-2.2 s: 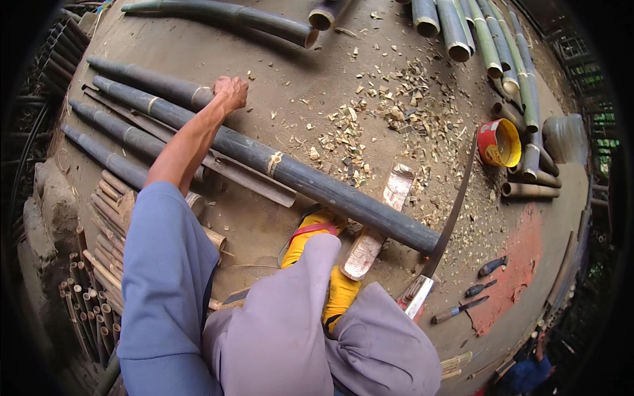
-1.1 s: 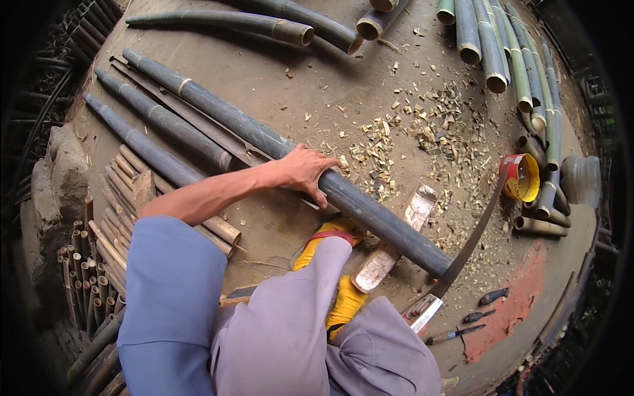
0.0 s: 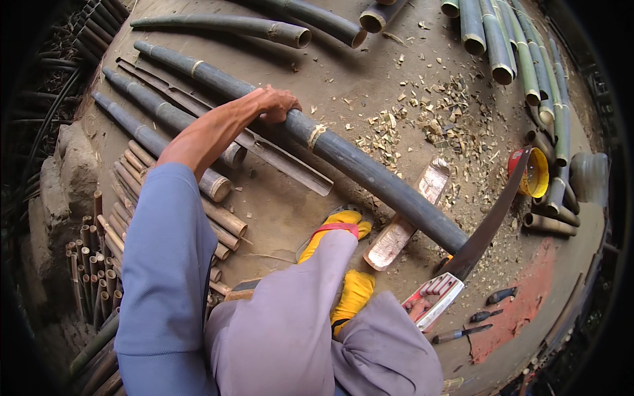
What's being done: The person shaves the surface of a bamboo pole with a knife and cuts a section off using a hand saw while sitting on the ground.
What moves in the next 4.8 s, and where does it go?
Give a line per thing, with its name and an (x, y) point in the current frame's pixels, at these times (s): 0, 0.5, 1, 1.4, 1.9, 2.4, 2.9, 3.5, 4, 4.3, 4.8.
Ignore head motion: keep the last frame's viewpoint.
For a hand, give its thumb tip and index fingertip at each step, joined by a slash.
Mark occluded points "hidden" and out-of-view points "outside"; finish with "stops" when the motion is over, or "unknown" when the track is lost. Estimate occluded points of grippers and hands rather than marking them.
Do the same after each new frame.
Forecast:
long blue-black bamboo pole: (313, 136) (324, 137) (313, 127) (312, 129) (314, 131) (307, 127) (297, 125) (309, 127) (314, 126) (303, 125) (302, 126)
white-handled hand saw: (475, 246) (459, 286) (435, 287) (430, 288) (446, 263) (426, 283) (405, 308) (424, 285) (450, 251) (388, 320) (399, 301)
left hand: (265, 119)/(292, 118) (380, 184)/(411, 170) (453, 226)/(445, 210) (452, 229)/(445, 211) (454, 233)/(443, 217) (431, 228)/(442, 211) (424, 226)/(435, 208) (433, 230)/(443, 215) (433, 234)/(446, 216) (426, 229)/(438, 210) (424, 228)/(439, 208)
right hand: (342, 247)/(352, 234) (410, 337)/(432, 332) (389, 337)/(410, 331) (384, 338)/(407, 331) (403, 313)/(417, 307) (383, 332)/(400, 327) (367, 360)/(381, 355) (385, 333)/(399, 330) (408, 303)/(415, 301) (358, 362)/(370, 360) (362, 353)/(373, 350)

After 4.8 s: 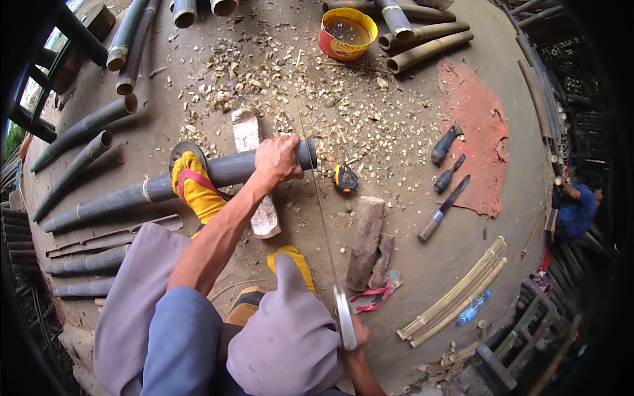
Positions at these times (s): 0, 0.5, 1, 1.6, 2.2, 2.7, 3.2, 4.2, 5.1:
long blue-black bamboo pole: (153, 190) (155, 192) (158, 193) (152, 195) (149, 194) (151, 193) (151, 191) (158, 191) (160, 201)
white-handled hand saw: (328, 247) (313, 165) (335, 194) (343, 233) (345, 280) (353, 279) (355, 278) (380, 260) (447, 293)
small bamboo ring offcut: hidden hidden hidden hidden hidden hidden hidden (305, 153) (334, 159)
left hand: (294, 171)/(290, 145) (303, 179)/(299, 159) (300, 183)/(295, 162) (288, 168)/(285, 149) (288, 170)/(282, 150) (287, 171)/(283, 152) (286, 171)/(280, 150) (288, 168)/(283, 145) (239, 134)/(256, 93)
right hand: (338, 316)/(345, 307) (319, 225)/(333, 197) (320, 247)/(331, 224) (325, 285)/(333, 264) (337, 333)/(343, 319) (338, 333)/(345, 318) (335, 330)/(341, 316) (326, 305)/(332, 288) (409, 306)/(422, 303)

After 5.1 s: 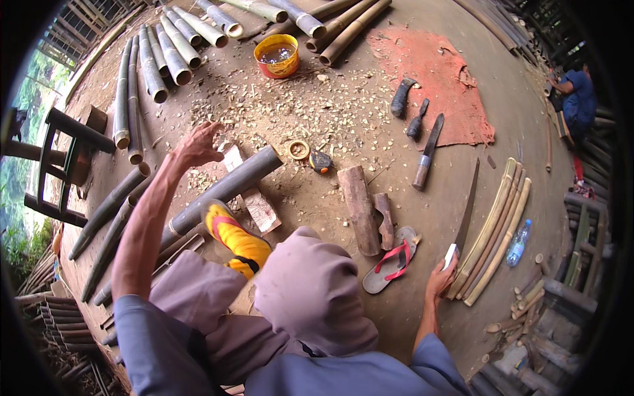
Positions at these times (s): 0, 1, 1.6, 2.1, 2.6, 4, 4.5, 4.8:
long blue-black bamboo pole: (179, 225) (173, 223) (173, 220) (161, 237) (162, 249) (167, 252) stops
white-handled hand saw: (465, 223) (434, 149) stops
small bamboo ring offcut: (298, 149) (294, 120) hidden hidden hidden hidden hidden hidden
long knife with blue-banded handle: (429, 152) (429, 152) (429, 152) (437, 154) (412, 120) (250, 181) (264, 185) (248, 183)
left hand: (220, 159)/(221, 128) (235, 211)/(228, 192) (239, 210)/(232, 183) (214, 228)/(205, 204) (234, 229)/(228, 214) (226, 242)/(216, 221) (225, 245)/(215, 220) (230, 242)/(225, 222)
right hand: (443, 260)/(455, 251) (305, 128)/(307, 131) (346, 116)/(346, 107) (431, 162)/(444, 150) (409, 139)/(418, 130) (288, 194)/(288, 178) (299, 192)/(297, 177) (285, 191)/(280, 174)

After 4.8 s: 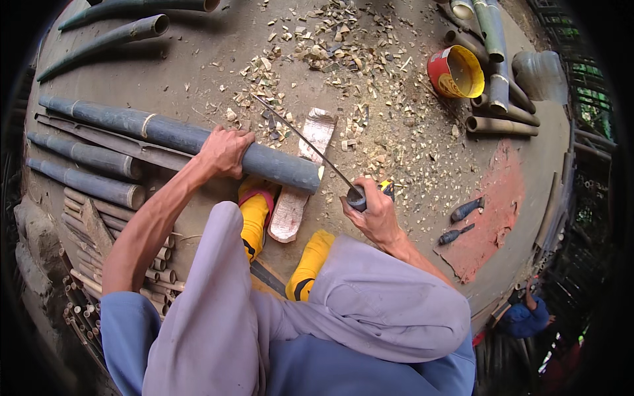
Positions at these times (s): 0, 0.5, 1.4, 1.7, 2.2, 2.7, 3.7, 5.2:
right hand: (344, 200)/(358, 184) (343, 202)/(353, 191) (336, 207)/(351, 195) (339, 201)/(354, 189) (338, 199)/(352, 186) stops

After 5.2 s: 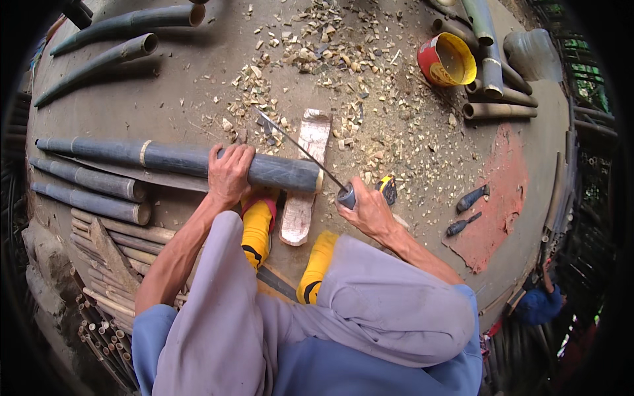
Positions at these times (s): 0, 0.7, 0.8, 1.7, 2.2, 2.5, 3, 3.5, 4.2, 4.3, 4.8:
long knife with blue-banded handle: (317, 162) (318, 157) (318, 152) (318, 159) (311, 152) (314, 153) (318, 161) (326, 152) (321, 159) (313, 151) (325, 155)
left hand: (241, 172)/(252, 145) (250, 164)/(252, 145) (251, 170)/(254, 151) (241, 176)/(249, 147) (240, 174)/(249, 146) (246, 183)/(252, 150) (249, 178)/(255, 151) (248, 175)/(256, 149) (251, 169)/(257, 147) stops
right hand: (341, 202)/(351, 181) (345, 188)/(356, 173) (340, 196)/(352, 179) (342, 196)/(354, 180) (335, 197)/(349, 179) (337, 198)/(353, 180) (336, 195)/(352, 179) (343, 196)/(356, 183) (342, 196)/(357, 181) (335, 201)/(352, 184) (345, 191)/(359, 179)

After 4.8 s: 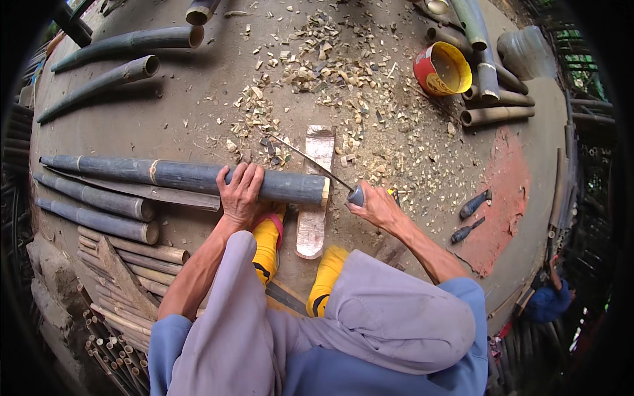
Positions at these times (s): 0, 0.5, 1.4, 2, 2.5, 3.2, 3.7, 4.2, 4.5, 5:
long blue-black bamboo pole: (161, 173) (160, 169) (113, 123) stops
long knife with blue-banded handle: (328, 172) (369, 161) (349, 174) (357, 182) (371, 200) (470, 255) (446, 265) stops
split bamboo strip: (129, 189) (129, 189) (129, 189) (70, 200) (83, 229) (98, 241) stops
thick dark gray bamboo pole: (86, 193) (86, 193) (86, 193) (86, 193) (86, 193) (92, 198) (113, 182) (160, 175) (159, 172) (163, 171)
left hand: (260, 188)/(261, 166) (342, 200)/(343, 188) (177, 158)/(186, 158) (93, 183)/(94, 185) (119, 223)/(120, 225) (141, 213)/(143, 192) (234, 197)/(239, 163) (232, 197)/(239, 164) (207, 187)/(218, 161) (248, 188)/(256, 163)
right hand: (348, 208)/(362, 195) (373, 189)/(381, 188) (363, 208)/(373, 206) (367, 212)/(376, 209) (372, 213)/(385, 207) (439, 255)/(455, 263) (435, 262)/(451, 267) (444, 263)/(458, 266) (382, 238)/(389, 225) (315, 231)/(343, 208)

